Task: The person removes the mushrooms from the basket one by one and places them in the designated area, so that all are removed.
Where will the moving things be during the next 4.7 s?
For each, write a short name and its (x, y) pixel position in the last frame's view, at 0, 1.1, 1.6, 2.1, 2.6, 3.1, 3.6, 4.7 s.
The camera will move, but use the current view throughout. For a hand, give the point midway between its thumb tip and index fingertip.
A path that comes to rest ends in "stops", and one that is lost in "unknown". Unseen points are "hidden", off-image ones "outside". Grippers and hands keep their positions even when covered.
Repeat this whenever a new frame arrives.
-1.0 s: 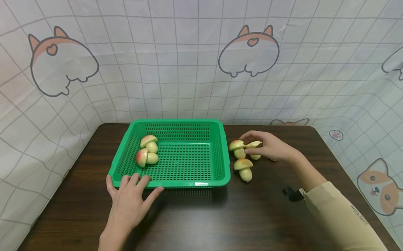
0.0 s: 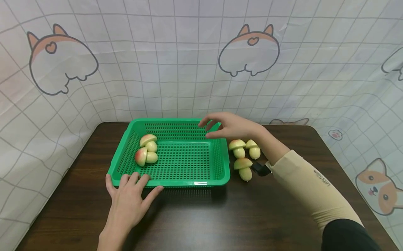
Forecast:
right hand: (202, 132) (171, 136) (160, 140) (155, 144) (152, 147) (149, 145) (147, 146) (155, 147)

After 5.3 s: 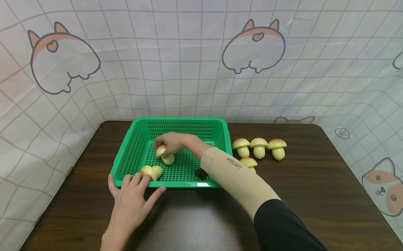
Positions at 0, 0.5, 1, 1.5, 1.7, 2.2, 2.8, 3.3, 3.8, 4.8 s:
yellow toy mushroom with reddish cap: (165, 154) (169, 154) (169, 148) (172, 141) (174, 138) (181, 137) (188, 135) (194, 136) (201, 137) (210, 138)
right hand: (161, 153) (163, 154) (164, 148) (166, 141) (168, 138) (174, 136) (181, 133) (187, 134) (194, 134) (203, 136)

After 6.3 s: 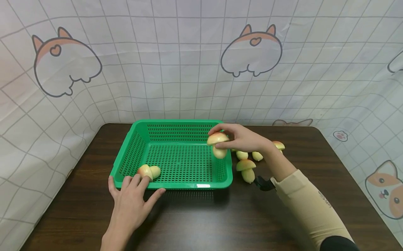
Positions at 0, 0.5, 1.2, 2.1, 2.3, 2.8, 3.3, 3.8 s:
yellow toy mushroom with reddish cap: (219, 144) (221, 148) (227, 149) (240, 151) (243, 152) (258, 159) (267, 163) (268, 165)
right hand: (212, 141) (215, 144) (221, 145) (233, 148) (237, 149) (251, 154) (260, 158) (261, 160)

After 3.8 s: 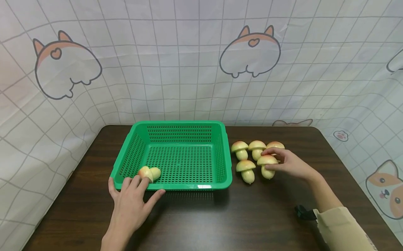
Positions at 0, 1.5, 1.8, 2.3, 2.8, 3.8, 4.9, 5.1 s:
right hand: (261, 160) (263, 162) (265, 162) (270, 157) (266, 148) (234, 137) (206, 145) (203, 148)

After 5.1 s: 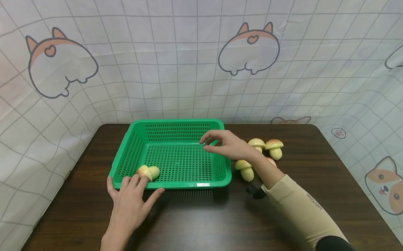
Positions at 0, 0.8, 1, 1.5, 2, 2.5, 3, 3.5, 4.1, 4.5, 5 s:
right hand: (202, 146) (187, 152) (185, 153) (180, 158) (175, 160) (168, 162) (162, 166) (158, 171) (162, 173) (167, 173) (163, 161)

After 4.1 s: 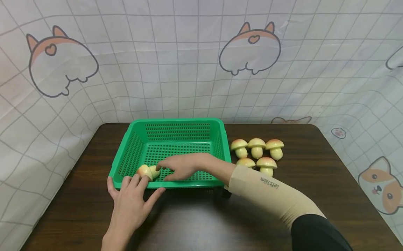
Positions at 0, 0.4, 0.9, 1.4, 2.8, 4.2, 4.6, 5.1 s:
yellow toy mushroom with reddish cap: (148, 172) (148, 172) (148, 172) (148, 174) (164, 177) (178, 156) (191, 147) (207, 143)
right hand: (162, 173) (168, 173) (164, 161) (151, 163) (160, 179) (172, 159) (184, 150) (199, 144)

